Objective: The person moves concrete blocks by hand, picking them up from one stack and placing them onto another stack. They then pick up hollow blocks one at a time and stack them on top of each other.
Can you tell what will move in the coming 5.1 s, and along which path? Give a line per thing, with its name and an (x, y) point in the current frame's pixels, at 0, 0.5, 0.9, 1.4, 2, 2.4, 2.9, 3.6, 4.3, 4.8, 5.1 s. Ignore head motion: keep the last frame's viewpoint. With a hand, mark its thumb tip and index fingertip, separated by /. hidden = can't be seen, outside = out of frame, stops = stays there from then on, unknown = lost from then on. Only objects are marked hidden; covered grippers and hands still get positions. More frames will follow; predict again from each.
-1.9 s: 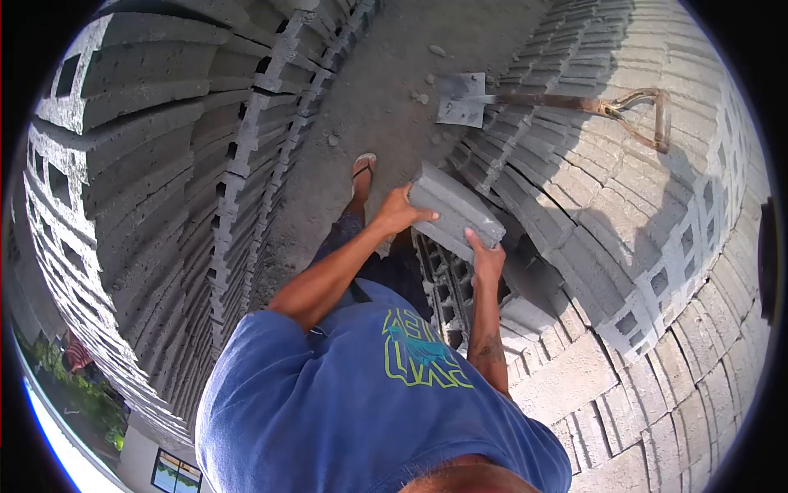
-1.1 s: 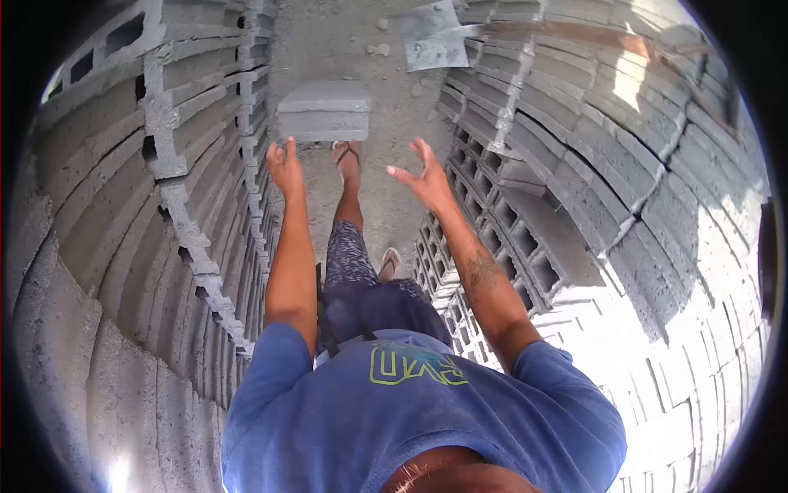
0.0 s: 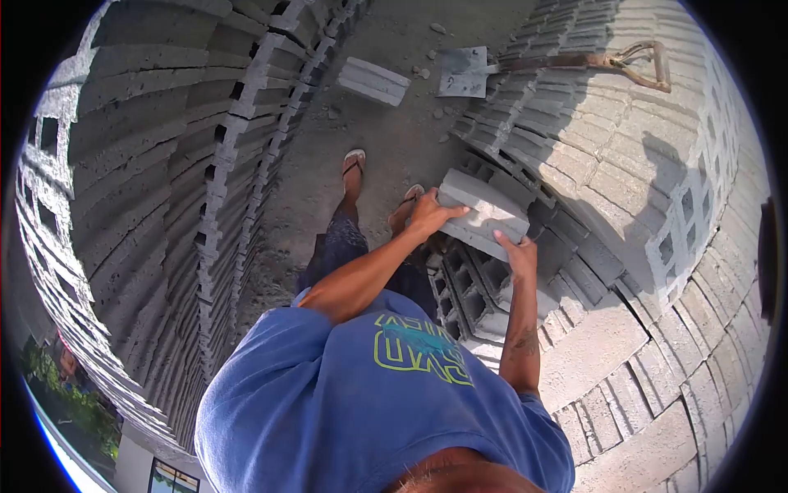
gray hollow concrete block: (483, 214) (368, 121) (360, 111) stops
gray hollow concrete block: (490, 286) (490, 286) (490, 286) (490, 286) (520, 278) (452, 241) (353, 140) (345, 138) stops
gray hollow concrete block: hidden hidden hidden (493, 300) (493, 300) (493, 300) (493, 300) (493, 300) (492, 300) (390, 238) (342, 174)
left hand: (468, 213)/(442, 196) (351, 108)/(335, 99) (348, 99)/(331, 91) (456, 260)/(454, 257) (515, 297)/(501, 267) (418, 255)/(405, 225) (336, 133)/(324, 123) (342, 145)/(322, 133) (485, 327)/(477, 305) (363, 252)/(352, 226) (324, 174)/(316, 156)
right hand: (496, 233)/(505, 231) (373, 119)/(381, 123) (373, 113)/(382, 116) (572, 303)/(576, 302) (539, 301)/(544, 301) (456, 269)/(472, 268) (357, 143)/(371, 143) (415, 181)/(425, 168) (514, 329)/(516, 324) (394, 265)/(407, 250) (347, 186)/(358, 181)

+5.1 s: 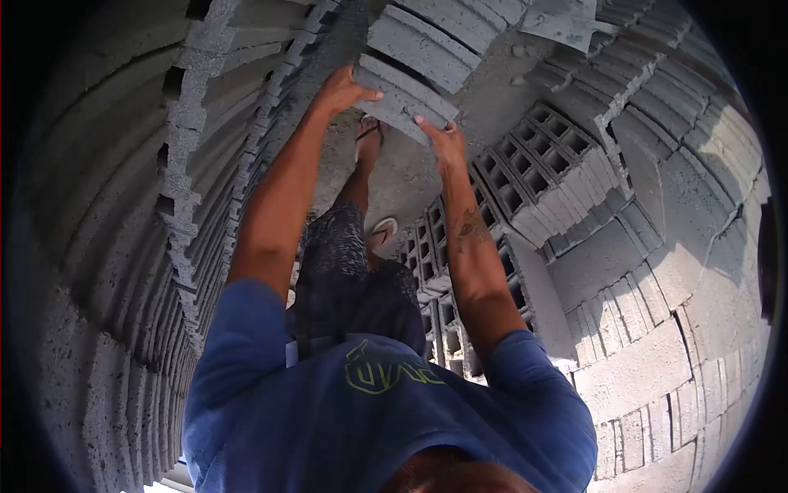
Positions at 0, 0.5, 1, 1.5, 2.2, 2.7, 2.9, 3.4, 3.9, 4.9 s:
gray hollow concrete block: (404, 101) (390, 85) stops
gray hollow concrete block: (538, 302) (538, 302) (539, 318) (531, 325) (371, 127) (360, 120) stops
gray hollow concrete block: hidden hidden (511, 321) (511, 321) (511, 321) (511, 321) (511, 321) (517, 329) (403, 254) (335, 150)
left hand: (382, 97)/(368, 69) (433, 184)/(423, 164) (536, 358)/(524, 345) (506, 343)/(495, 318) (354, 127)/(336, 101) (426, 257)/(420, 245) (500, 374)/(499, 351) (503, 368)/(494, 338) (368, 294)/(356, 251) (452, 360)/(453, 346)
right hand: (417, 120)/(430, 115) (539, 291)/(573, 273) (572, 358)/(563, 350) (544, 364)/(549, 346) (381, 146)/(402, 138) (553, 361)/(569, 352) (555, 388)/(553, 382) (531, 370)/(534, 364) (407, 307)/(420, 295) (534, 393)/(541, 387)

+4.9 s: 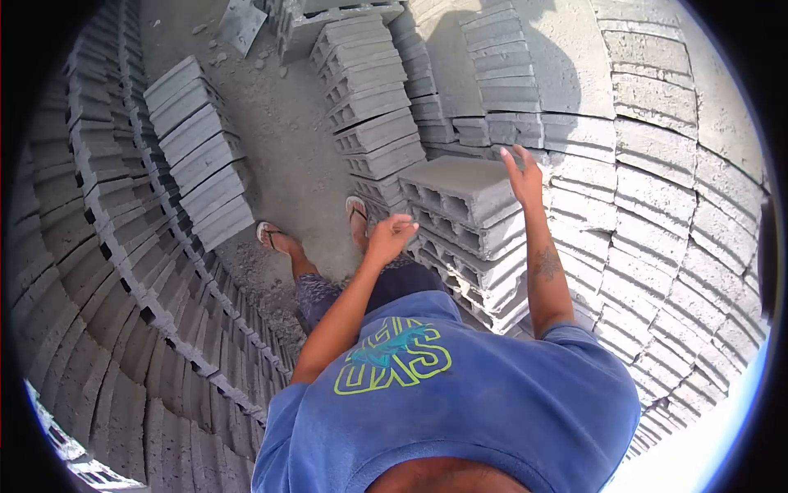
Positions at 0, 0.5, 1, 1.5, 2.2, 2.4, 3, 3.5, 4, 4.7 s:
gray hollow concrete block: (458, 187) (472, 191) (351, 254) (242, 245) stops
gray hollow concrete block: (474, 234) (474, 234) (474, 234) (474, 234) (474, 234) (479, 219) (418, 258) (270, 276) (253, 273) (253, 273)
left hand: (414, 227)/(407, 219) (481, 210)/(463, 206) (341, 282)/(325, 264) (230, 258)/(219, 252) (455, 261)/(448, 254) (494, 247)/(478, 243) (407, 294)/(386, 280) (259, 293)/(246, 283) (241, 282)/(220, 287) (490, 281)/(476, 273)
right hand: (504, 152)/(517, 147) (517, 165)/(516, 171) (374, 264)/(382, 238) (247, 247)/(256, 236) (529, 205)/(534, 198) (538, 205)/(537, 209) (443, 277)/(450, 253) (276, 282)/(287, 262) (271, 277)/(282, 249) (530, 242)/(533, 235)

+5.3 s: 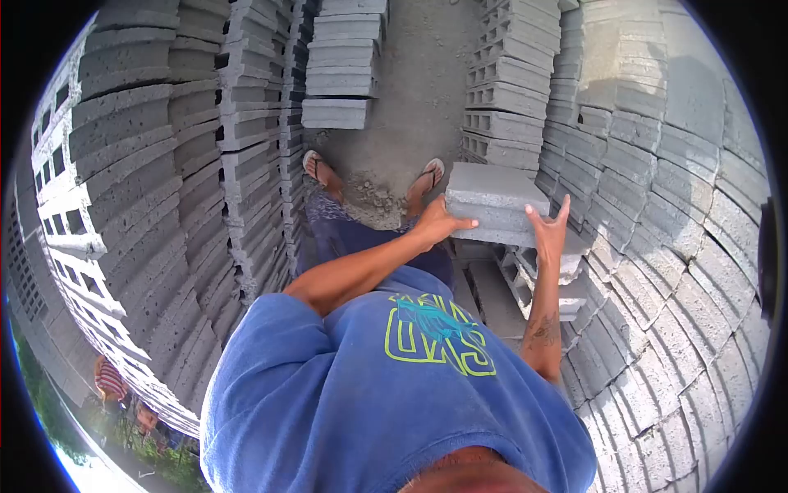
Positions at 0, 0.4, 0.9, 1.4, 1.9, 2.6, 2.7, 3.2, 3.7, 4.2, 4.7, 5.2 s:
gray hollow concrete block: (496, 205) (369, 156) (333, 141) stops
broken gray concrete block: (523, 274) (523, 274) (523, 274) (523, 274) (523, 274) (543, 241) (543, 244) (531, 239) (509, 232) (400, 217) (340, 179) (341, 182)
left hand: (475, 226)/(468, 197) (348, 162)/(339, 149) (321, 139)/(312, 129) (345, 160)/(335, 147) (566, 228)/(572, 216) (545, 201)/(548, 196) (557, 210)/(558, 205) (571, 276)/(567, 254) (547, 260)/(535, 243) (439, 230)/(431, 217) (366, 185)/(370, 170) (533, 206)/(525, 195)
right hand: (527, 208)/(568, 199) (373, 157)/(415, 137) (340, 141)/(377, 122) (491, 203)/(508, 199) (543, 272)/(526, 257) (556, 268)/(539, 257) (552, 270)/(537, 259) (531, 276)/(525, 267) (488, 265)/(474, 248) (359, 245)/(346, 215) (306, 187)/(301, 165) (375, 234)/(371, 219)

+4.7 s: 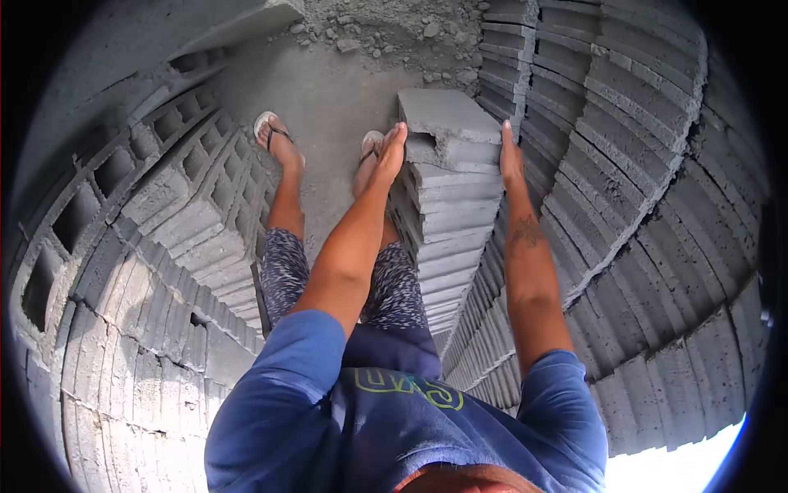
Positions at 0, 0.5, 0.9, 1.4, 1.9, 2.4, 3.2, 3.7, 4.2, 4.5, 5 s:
broken gray concrete block: (449, 127) (460, 156) (460, 156) (460, 156) (460, 156) (460, 156) (460, 156) hidden hidden hidden hidden
gray hollow concrete block: (92, 210) (92, 210) (73, 214) (84, 229) (134, 207) (498, 94) (503, 127) hidden hidden hidden hidden
left hand: (404, 125)/(393, 131) (160, 303)/(173, 282) unknown
right hand: (510, 125)/(502, 138) (410, 135)/(411, 129) unknown

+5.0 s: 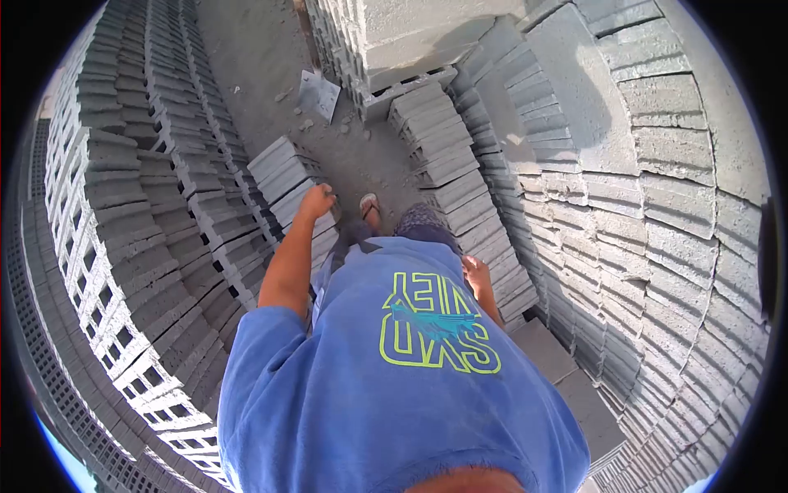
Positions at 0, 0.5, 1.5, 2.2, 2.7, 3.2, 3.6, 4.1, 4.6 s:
gray hollow concrete block: hidden hidden hidden hidden hidden (418, 99) (398, 112) (406, 107) (412, 100)
left hand: (334, 198)/(329, 189) (306, 221)/(302, 220) (285, 183)/(282, 181) (403, 122)/(397, 127) (461, 104)/(449, 97) (400, 117)/(409, 109) (367, 134)/(384, 123) (385, 119)/(400, 111) (386, 118)/(407, 110)
right hand: (463, 257)/(461, 257) (434, 163)/(440, 160) (421, 145)/(430, 143) (542, 85)/(550, 83) (419, 197)/(425, 197) (463, 124)/(472, 123) (453, 118)/(466, 119) stops

